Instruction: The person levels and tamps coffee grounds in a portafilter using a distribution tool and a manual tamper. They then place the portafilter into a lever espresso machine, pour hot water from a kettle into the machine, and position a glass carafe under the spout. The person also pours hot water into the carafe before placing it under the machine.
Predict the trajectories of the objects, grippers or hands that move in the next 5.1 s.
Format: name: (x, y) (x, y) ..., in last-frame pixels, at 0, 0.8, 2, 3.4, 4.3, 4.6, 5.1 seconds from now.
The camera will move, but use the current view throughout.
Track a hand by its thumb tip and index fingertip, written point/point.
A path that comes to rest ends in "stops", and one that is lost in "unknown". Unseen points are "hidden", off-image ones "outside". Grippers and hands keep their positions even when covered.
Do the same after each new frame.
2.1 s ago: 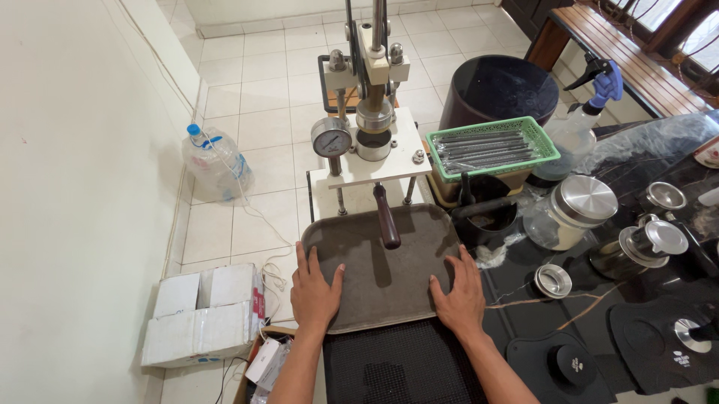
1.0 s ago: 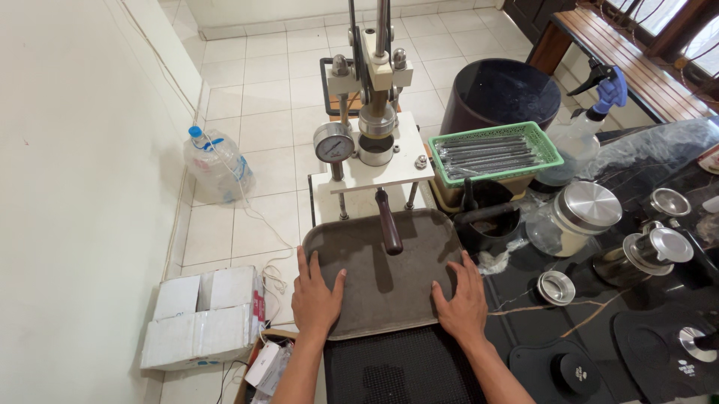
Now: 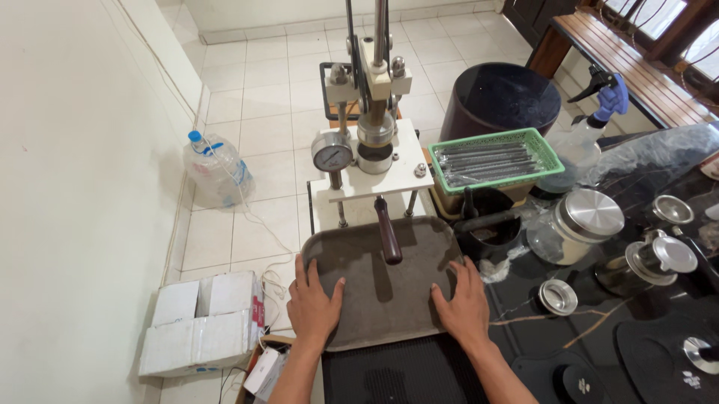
left hand: (341, 282)/(311, 262) (336, 262)/(300, 241) outside outside outside outside outside
right hand: (435, 286)/(454, 262) (428, 270)/(445, 250) outside outside outside outside outside

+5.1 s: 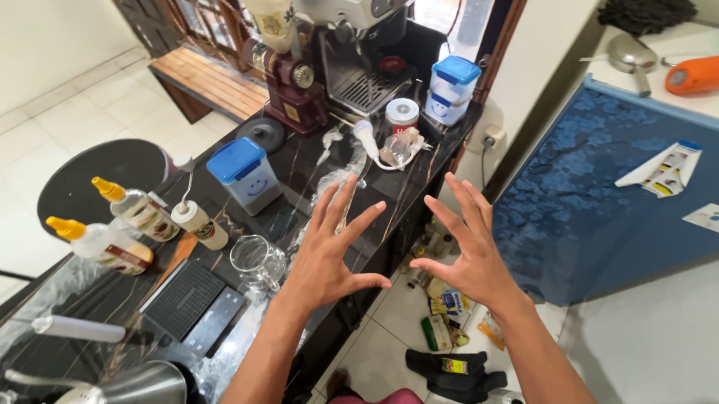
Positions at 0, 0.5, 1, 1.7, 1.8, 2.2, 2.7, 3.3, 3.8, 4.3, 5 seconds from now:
left hand: (391, 289)/(383, 206) (390, 288)/(376, 206) (342, 241)/(330, 218) (258, 209)/(267, 224) (253, 207)/(263, 224) (243, 211)/(239, 209) (243, 232)/(225, 226) (234, 238)/(209, 225) (232, 253)/(202, 233) (236, 259)/(206, 236) (232, 259)/(214, 240)
right hand: (412, 272)/(425, 202) (408, 272)/(423, 200) (417, 234)/(428, 196) (387, 202)/(385, 195) (383, 203)/(381, 197) (371, 208)/(368, 202) (355, 212)/(352, 208) (338, 213)/(335, 210) (291, 227)/(290, 223) (276, 242)/(278, 236) (264, 293)/(274, 273)

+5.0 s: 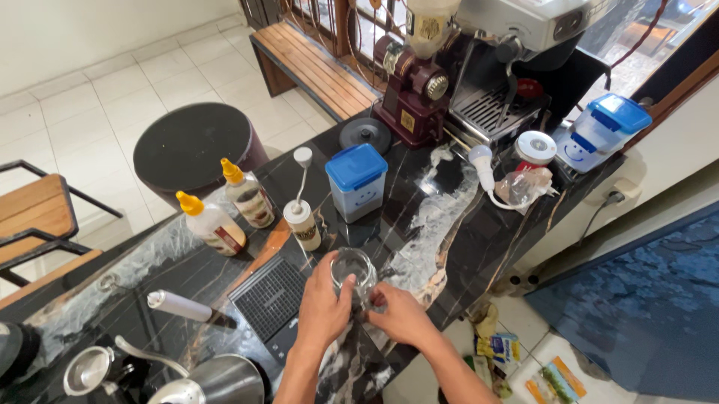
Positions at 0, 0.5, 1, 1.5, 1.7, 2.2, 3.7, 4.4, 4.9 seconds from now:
clear glass carafe: (353, 276) (407, 288) outside outside outside outside outside outside outside
left hand: (351, 277)/(333, 251) (418, 318)/(377, 268) outside/(393, 364) outside outside outside outside outside outside
right hand: (364, 314)/(373, 294) (430, 313)/(432, 317) outside outside outside outside outside outside outside

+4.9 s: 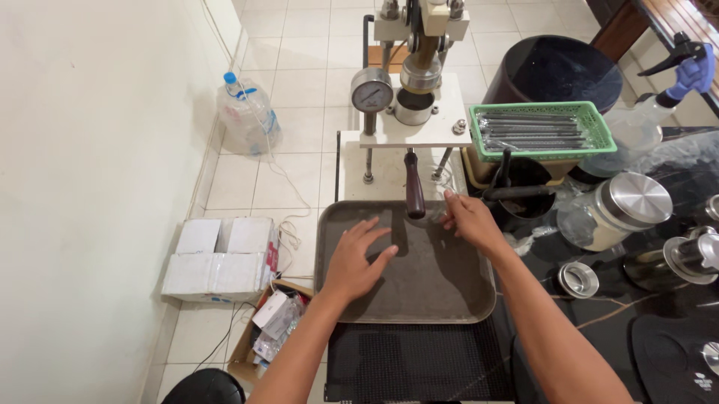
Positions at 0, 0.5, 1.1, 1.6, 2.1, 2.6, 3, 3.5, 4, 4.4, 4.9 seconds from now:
clear glass carafe: (427, 196) (409, 180) (402, 167) (404, 167) (395, 167) (400, 162) (394, 150) (395, 152) (401, 161) (406, 156) (406, 156)
left hand: (394, 250)/(387, 230) (399, 298)/(389, 247) (385, 223)/(374, 202) (385, 222)/(377, 201) (391, 207)/(382, 193) (395, 180)/(378, 164) (387, 188)/(372, 158) (387, 187)/(374, 160) (394, 192)/(377, 167) (369, 221)/(368, 214) outside
right hand: (448, 190)/(448, 215) (427, 184)/(426, 204) (418, 181)/(419, 176) (414, 182)/(414, 177) (421, 186)/(427, 177) (409, 178)/(415, 165) (404, 171)/(404, 165) (397, 174)/(401, 169) (402, 181)/(406, 172) (491, 234)/(489, 226) outside

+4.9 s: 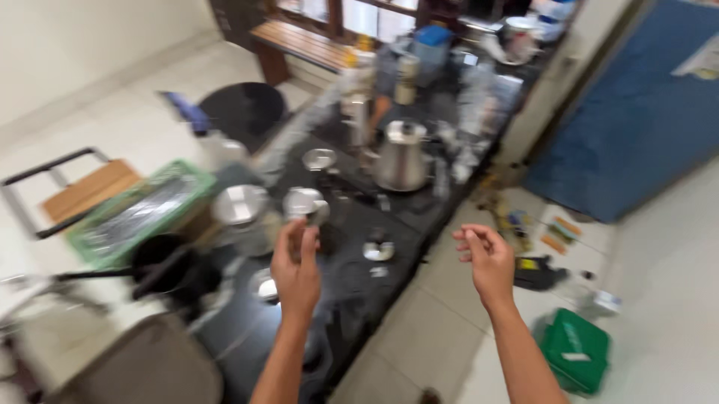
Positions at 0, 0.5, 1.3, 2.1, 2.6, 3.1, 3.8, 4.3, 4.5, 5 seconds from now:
steel gooseneck kettle: (401, 157) (401, 157) (396, 157) (316, 179) (170, 296) (132, 313) (97, 312) (87, 304) (78, 304) (74, 303)
left hand: (309, 235)/(307, 226) (470, 131)/(475, 137) (381, 163)/(383, 165) outside outside outside outside outside outside outside
right hand: (470, 234)/(463, 231) (574, 165)/(565, 164) (429, 120)/(440, 136) (373, 136)/(393, 157) (150, 283)/(174, 292) (64, 319)/(85, 327) outside/(6, 331) outside outside outside

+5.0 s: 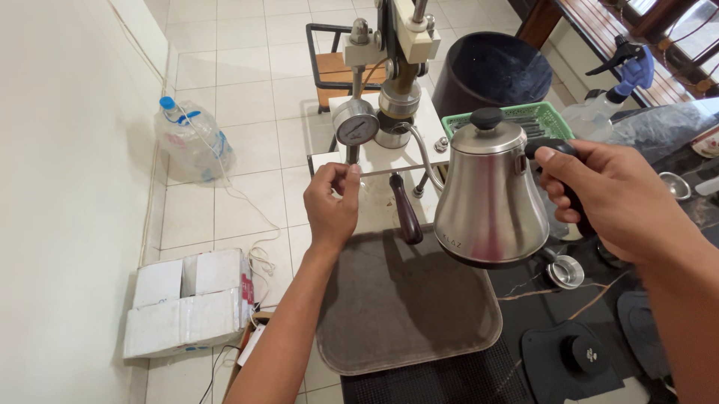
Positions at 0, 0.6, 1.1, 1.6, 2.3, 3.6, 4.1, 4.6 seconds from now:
steel gooseneck kettle: (490, 192) (491, 194) (493, 194) (498, 196) (508, 195) (505, 198) stops
left hand: (356, 166)/(351, 179) (358, 169)/(353, 179) (358, 169)/(353, 179) (357, 170)/(350, 180) (351, 172)/(341, 185) stops
right hand: (543, 153)/(537, 172) (543, 154)/(534, 170) (546, 151)/(535, 167) (546, 151)/(538, 170) (556, 147)/(552, 170) (554, 158)/(549, 176) (556, 157)/(548, 175) (550, 166)/(544, 182)

